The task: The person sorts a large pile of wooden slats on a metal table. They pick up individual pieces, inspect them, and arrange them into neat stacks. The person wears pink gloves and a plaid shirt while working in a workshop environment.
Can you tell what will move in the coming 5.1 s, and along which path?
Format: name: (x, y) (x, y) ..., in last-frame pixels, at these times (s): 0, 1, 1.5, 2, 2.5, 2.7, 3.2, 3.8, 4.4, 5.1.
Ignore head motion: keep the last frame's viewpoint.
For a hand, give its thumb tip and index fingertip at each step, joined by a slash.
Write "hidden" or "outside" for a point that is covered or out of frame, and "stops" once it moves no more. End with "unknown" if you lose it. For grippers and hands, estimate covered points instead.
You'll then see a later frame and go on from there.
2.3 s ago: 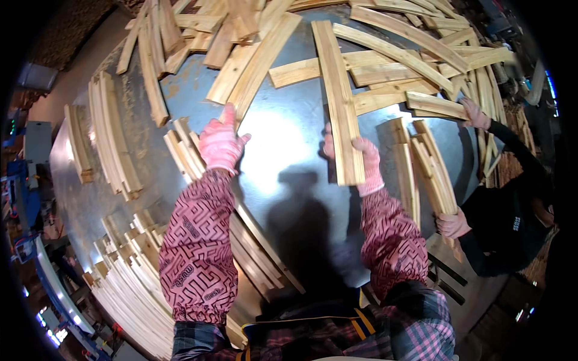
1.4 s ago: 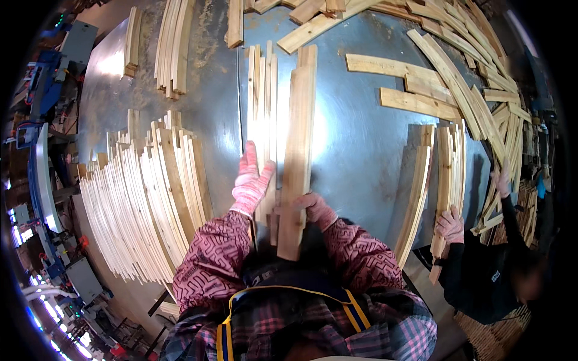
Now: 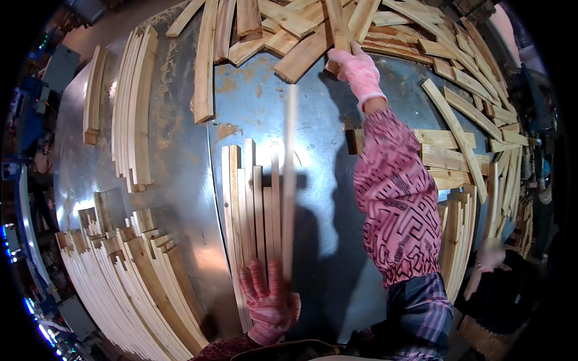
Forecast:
long pale wooden slat: (289, 185) (281, 210) stops
pair of wooden slats: (341, 25) (349, 49) (376, 233) (383, 266) (366, 227) (290, 265) (304, 235) stops
wide wooden slat: (307, 52) (271, 46) (336, 235) hidden hidden hidden hidden hidden hidden hidden
long tan wooden slat: hidden hidden hidden hidden (257, 280) (218, 248) (218, 247) (218, 247) (218, 247) hidden
flat pine slat: hidden hidden hidden hidden (394, 106) (394, 106) (381, 74) (310, 38) hidden hidden
brownish wooden slat: hidden hidden hidden hidden hidden (231, 53) (231, 53) (186, 40) (196, 49) (196, 49)
flat pine slat: hidden hidden hidden hidden hidden hidden hidden hidden (384, 168) (342, 45)
left hand: (295, 296)/(274, 263) (292, 286)/(285, 260) (333, 277)/(328, 260) (318, 173)/(301, 126) (260, 292)/(248, 267) (235, 288)/(211, 269) (220, 155)/(196, 130) (211, 74)/(192, 51) (297, 231)/(286, 181) (236, 285)/(224, 267)
right hand: (328, 50)/(346, 42) (347, 77)/(340, 76) (381, 286)/(352, 286) (397, 295)/(368, 288) (330, 307)/(346, 295) (296, 299)/(303, 279) (379, 145)/(406, 116) (337, 85)/(349, 54) (386, 238)/(398, 193) (350, 99)/(352, 91)

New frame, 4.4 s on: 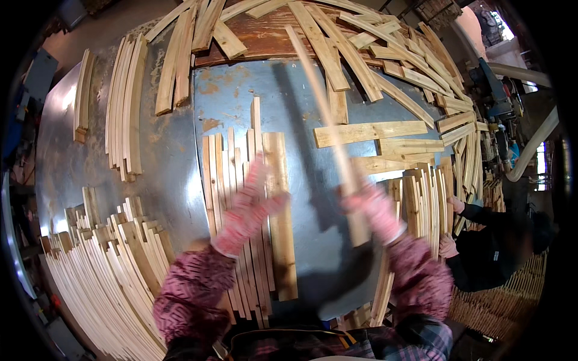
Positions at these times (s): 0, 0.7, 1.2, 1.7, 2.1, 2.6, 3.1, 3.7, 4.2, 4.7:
flat pine slat: (329, 131) (301, 56) (235, 32) (235, 32) hidden hidden hidden hidden hidden hidden
wide pine slat: (335, 81) (335, 81) (337, 91) (263, 40) (235, 41) (235, 41) hidden hidden hidden hidden
wide tan wooden slat: (348, 50) (348, 50) (348, 50) (348, 50) (345, 54) (347, 164) (269, 217) (225, 240) hidden hidden
pale wooden slat: hidden hidden hidden hidden (353, 62) (354, 173) (300, 214) (276, 216) (275, 221) hidden
bundle of aligned wooden slats: (239, 226) (239, 226) (239, 226) (239, 226) (239, 226) (239, 226) (239, 226) (239, 226) (239, 226) (250, 247)
left hand: (272, 192)/(261, 155) (221, 263)/(209, 249) (218, 265)/(202, 249) (184, 266)/(189, 258) (218, 275)/(200, 260) (314, 218)/(303, 192) (239, 236)/(237, 221) (219, 253)/(246, 237) (161, 103)/(152, 99) (224, 207)/(206, 194)
right hand: (344, 196)/(349, 163) (307, 96)/(310, 92) (343, 110)/(329, 109) (288, 54)/(296, 49) (355, 86)/(372, 71) (360, 208)/(330, 203) (284, 276)/(307, 250) (271, 271)/(283, 242) (275, 254)/(283, 229) (265, 204)/(281, 190)

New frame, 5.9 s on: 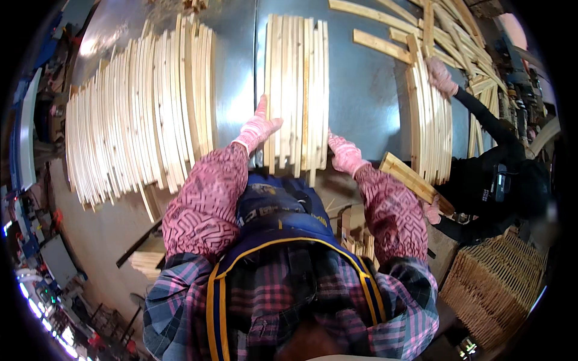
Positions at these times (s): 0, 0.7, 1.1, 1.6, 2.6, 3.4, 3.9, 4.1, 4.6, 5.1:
bundle of aligned wooden slats: (296, 95) (273, 107) (243, 121) (261, 108) (229, 100) stops
golden wooden slat: hidden hidden hidden hidden (299, 77) (247, 77) (292, 84) (278, 85) (301, 91) (318, 101)
loose bundle of wooden slats: (431, 117) (431, 117) (431, 117) (431, 117) (353, 120) (349, 114) (343, 112) (336, 110) (357, 97) (369, 111)
long knotty wooden slat: hidden hidden hidden hidden (360, 100) (360, 100) (360, 100) (360, 100) (326, 110) (337, 138)
left hand: (278, 114)/(260, 92) (253, 152)/(234, 136) (259, 201)/(259, 205) (227, 158)/(240, 157) (321, 121)/(315, 112) (294, 122)/(285, 108) (316, 128)/(317, 110) (297, 121)/(298, 112) (310, 154)/(307, 132) (343, 142)/(326, 128)
right hand: (333, 143)/(328, 122) (288, 130)/(301, 123) (266, 133)/(278, 122) (290, 135)/(297, 123) (390, 116)/(400, 120) (386, 121)/(391, 116) (367, 115)/(372, 112) (347, 117)/(361, 110) (319, 159)/(351, 125) (328, 115)/(346, 98)

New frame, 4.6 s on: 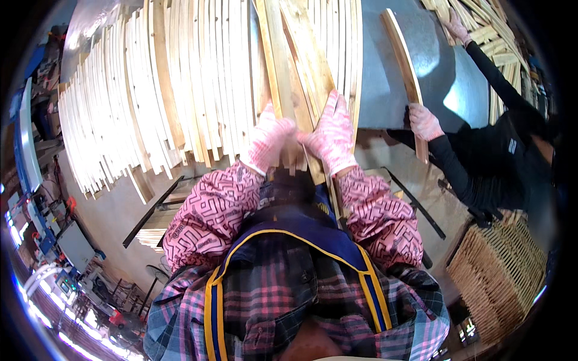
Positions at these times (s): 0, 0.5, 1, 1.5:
golden wooden slat: (275, 59) (292, 69) hidden hidden
loose bundle of wooden slats: (330, 63) (328, 83) stops
long knotty wooden slat: (312, 77) (324, 109) (292, 89) (204, 58)
left hand: (287, 129)/(286, 104) (321, 117)/(308, 98) (269, 83)/(302, 77) (227, 78)/(206, 17)
right hand: (301, 133)/(339, 94) (303, 85)/(332, 63) (334, 112)/(327, 104) (233, 43)/(183, 15)

